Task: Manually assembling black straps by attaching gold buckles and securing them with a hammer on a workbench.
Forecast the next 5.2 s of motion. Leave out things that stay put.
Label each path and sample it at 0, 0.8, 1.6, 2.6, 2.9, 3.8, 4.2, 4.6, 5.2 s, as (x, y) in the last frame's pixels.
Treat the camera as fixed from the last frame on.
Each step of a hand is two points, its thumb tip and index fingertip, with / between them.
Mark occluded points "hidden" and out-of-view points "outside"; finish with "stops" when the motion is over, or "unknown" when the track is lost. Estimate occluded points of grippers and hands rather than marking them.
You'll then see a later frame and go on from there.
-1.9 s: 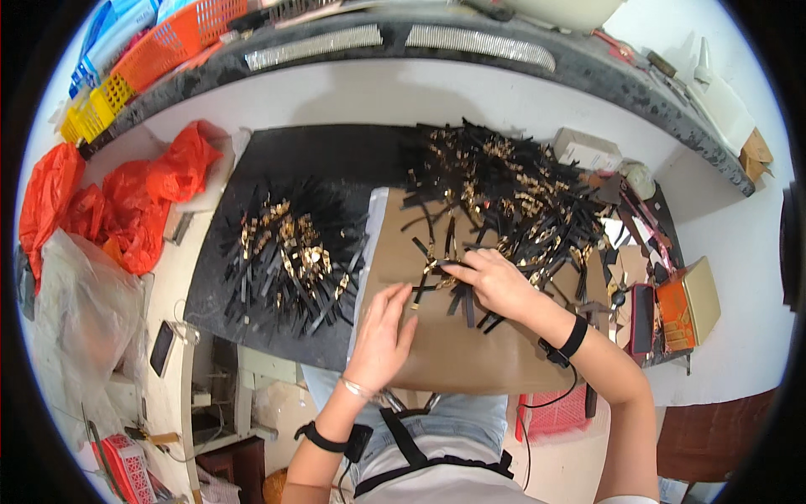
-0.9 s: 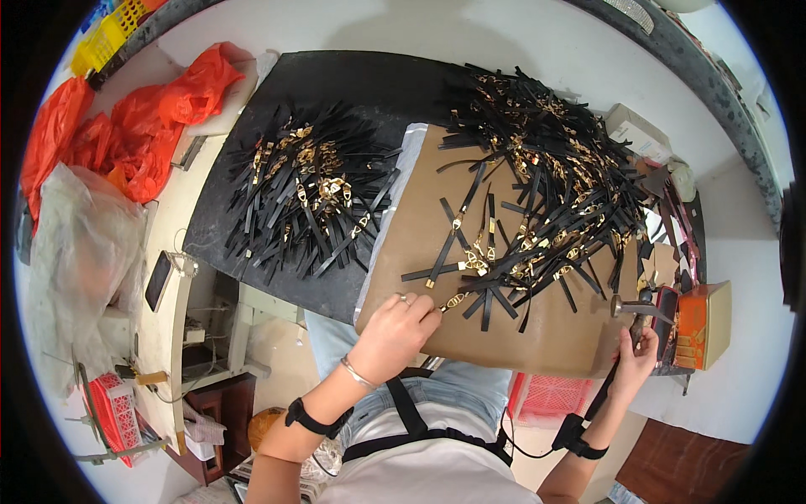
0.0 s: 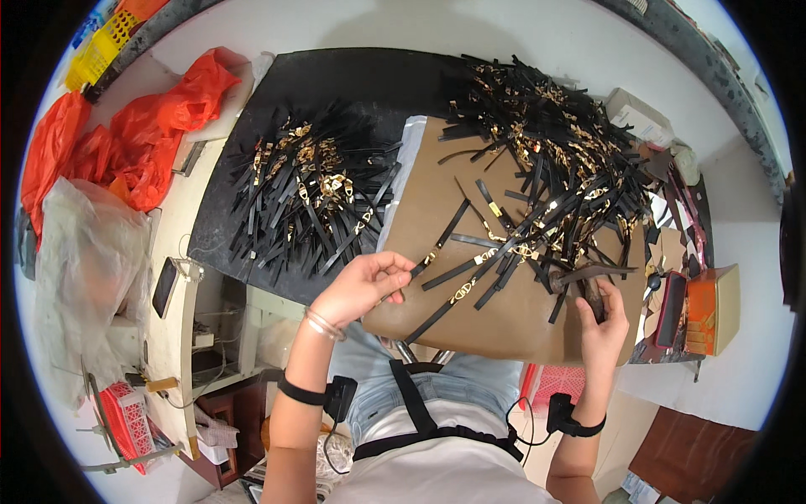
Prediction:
dark claw hammer: (593, 299) (535, 330) (519, 282) (574, 316) (611, 320) (607, 318) (606, 322) (578, 331) (541, 332)
black strap with gold buckle: (462, 291) (462, 291) (457, 291) (453, 292) (387, 171) hidden hidden hidden hidden
black strap with gold buckle: (428, 260) (421, 282) (417, 281) (431, 291) (392, 170) hidden hidden hidden hidden
black strap with gold buckle and plate: (499, 214) (499, 214) (499, 214) (499, 214) (499, 214) (499, 214) (499, 214) (479, 220) (460, 232)
black strap with gold buckle: hidden hidden hidden hidden hidden hidden hidden (471, 267) (453, 271)
left hand: (411, 277)/(416, 273) (415, 299)/(411, 289) (421, 326)/(410, 317) (417, 312)/(410, 303) (354, 195)/(345, 186) (425, 289)/(429, 282) (480, 267)/(478, 257) (428, 289)/(423, 288) (439, 258)/(431, 254)
right hand: (581, 300)/(598, 281) (527, 336)/(537, 319) (509, 304)/(517, 275) (562, 327)/(577, 301) (607, 319)/(619, 303) (602, 319)/(613, 302) (600, 324)/(613, 308) (570, 338)/(583, 315) (530, 341)/(543, 315)

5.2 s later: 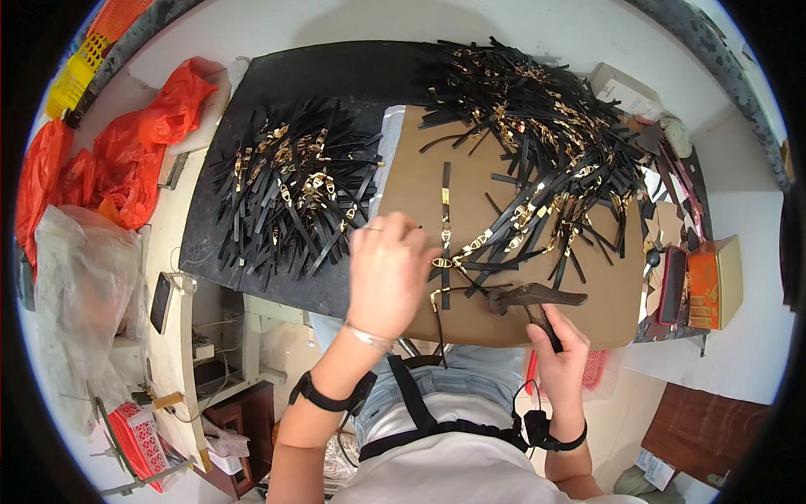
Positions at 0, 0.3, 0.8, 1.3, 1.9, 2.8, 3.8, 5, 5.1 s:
dark claw hammer: (539, 319) (552, 324) (582, 322) (565, 326) (548, 326) (484, 337) (473, 309) (446, 304) (442, 302)
black strap with gold buckle: (436, 297) (436, 297) (436, 297) (436, 297) (426, 311) (453, 312) (447, 317) stops
black strap with gold buckle: (442, 262) (378, 280) (378, 280) (378, 280) (378, 280) (378, 280) (378, 280) (389, 287) (389, 287)
black strap with gold buckle: hidden hidden (479, 269) (470, 264) (472, 253) (472, 253) (418, 300) stops
black strap with gold buckle: hidden hidden (491, 232) (460, 259) (461, 242) stops
left hand: (427, 249)/(418, 246) (475, 249)/(465, 244) (458, 268)/(475, 242) (442, 274)/(433, 261) (426, 311)/(430, 303) (408, 312)/(407, 308) (378, 308)/(372, 305) (369, 293)/(362, 283) (368, 293)/(359, 282)
right hand: (528, 328)/(540, 301) (539, 333)/(552, 308) (567, 331)/(580, 308) (551, 335)/(565, 311) (537, 335)/(550, 310) (479, 347)/(474, 317) (474, 319)/(470, 292) (451, 315)/(448, 287) (446, 314)/(442, 285)

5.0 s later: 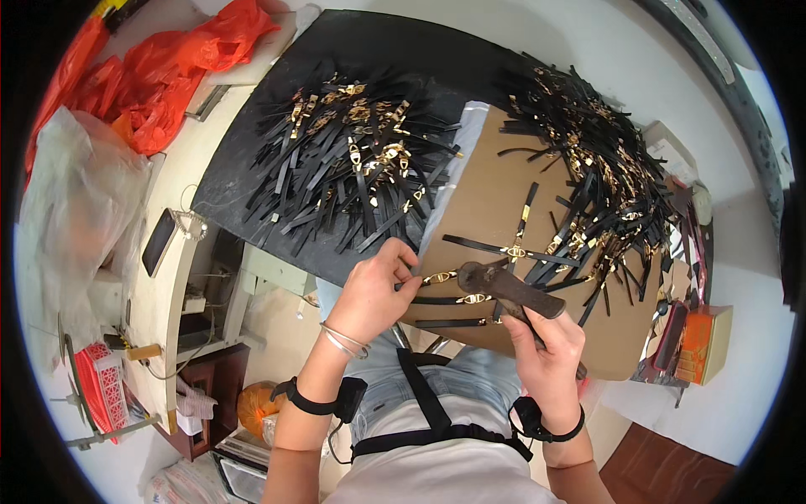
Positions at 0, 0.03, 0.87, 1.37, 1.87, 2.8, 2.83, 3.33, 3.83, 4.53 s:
dark claw hammer: (518, 307) (516, 305) (565, 299) (582, 277) (521, 279) (621, 311) stops
black strap with gold buckle and plate: (524, 220) (524, 220) (524, 220) (524, 220) (524, 220) (524, 220) (524, 220) (524, 220) (524, 220) (529, 237)
black strap with gold buckle: (491, 321) (491, 321) (491, 321) (491, 321) (491, 321) (491, 321) (491, 321) (459, 303) (461, 289) hidden
black strap with gold buckle: (438, 277) (438, 278) (453, 285) (455, 287) (455, 287) (450, 281) (451, 281) (452, 294) (461, 284) hidden
black strap with gold buckle: (474, 299) (474, 299) (470, 295) (473, 296) (473, 296) (448, 284) (450, 283) (461, 298) (463, 286) hidden
black strap with gold buckle: (514, 251) (514, 251) (514, 251) (487, 243) (481, 246) (466, 273) (469, 272) (462, 275) (472, 279) hidden
left hand: (414, 279)/(408, 267) (412, 279)/(406, 266) (426, 283)/(424, 269) (446, 247)/(438, 243) (434, 258)/(428, 255) (443, 295)/(436, 276) (443, 297)/(434, 277) (443, 313)/(443, 291) (441, 302)/(438, 285) (505, 266)/(493, 257)
right hand: (506, 318)/(514, 291) (502, 316)/(509, 288) (561, 311)/(571, 280) (575, 284)/(591, 256) (511, 283)/(516, 265) (607, 329)/(611, 311) (604, 330)/(607, 311) (572, 320)/(571, 303) (546, 315)/(544, 300) (529, 300)/(531, 278)

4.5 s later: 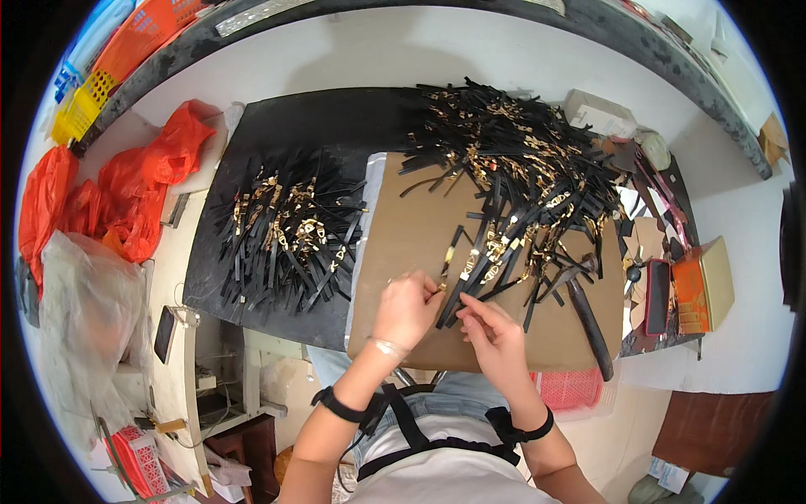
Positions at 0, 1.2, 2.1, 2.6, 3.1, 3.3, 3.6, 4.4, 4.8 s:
black strap with gold buckle and plate: (447, 262) (432, 328) (429, 347) (443, 341) (451, 345) (457, 343) (471, 367) (626, 354) (621, 352)
left hand: (441, 293)/(429, 288) (433, 354)/(432, 345) (419, 370)/(434, 359) (430, 371)/(450, 352) (426, 367)/(449, 353) (434, 365)/(448, 349) (458, 373)/(460, 363) (532, 405)/(542, 398) (539, 403)/(532, 400)
right hand: (466, 318)/(462, 298) (449, 355)/(437, 362) (442, 371)/(427, 373) (457, 363)/(441, 373) (459, 372)/(449, 368) (463, 374)/(456, 364) (477, 381)/(478, 366) (622, 348)/(619, 339) (618, 344)/(610, 340)

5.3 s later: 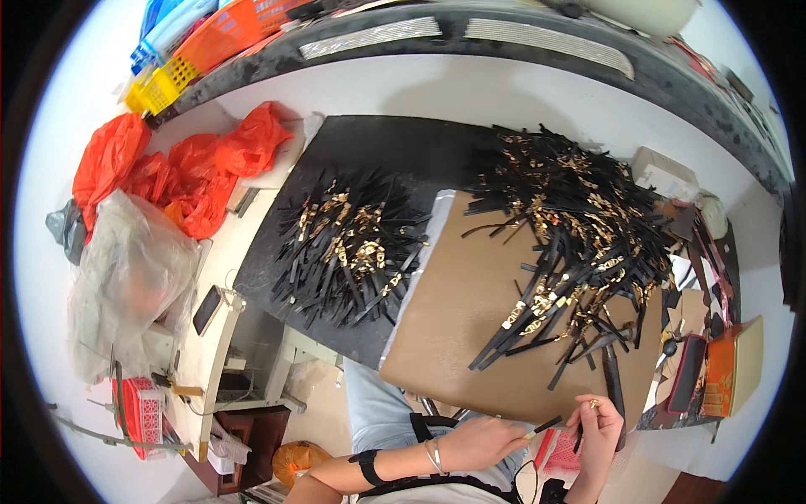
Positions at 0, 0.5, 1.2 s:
black strap with gold buckle and plate: (589, 409) (543, 410) (549, 438)
left hand: (526, 445)/(511, 442) (503, 436)/(493, 435) (530, 452)/(517, 451)
right hand: (586, 402)/(579, 399) (539, 403)/(532, 395) (562, 431)/(561, 415)

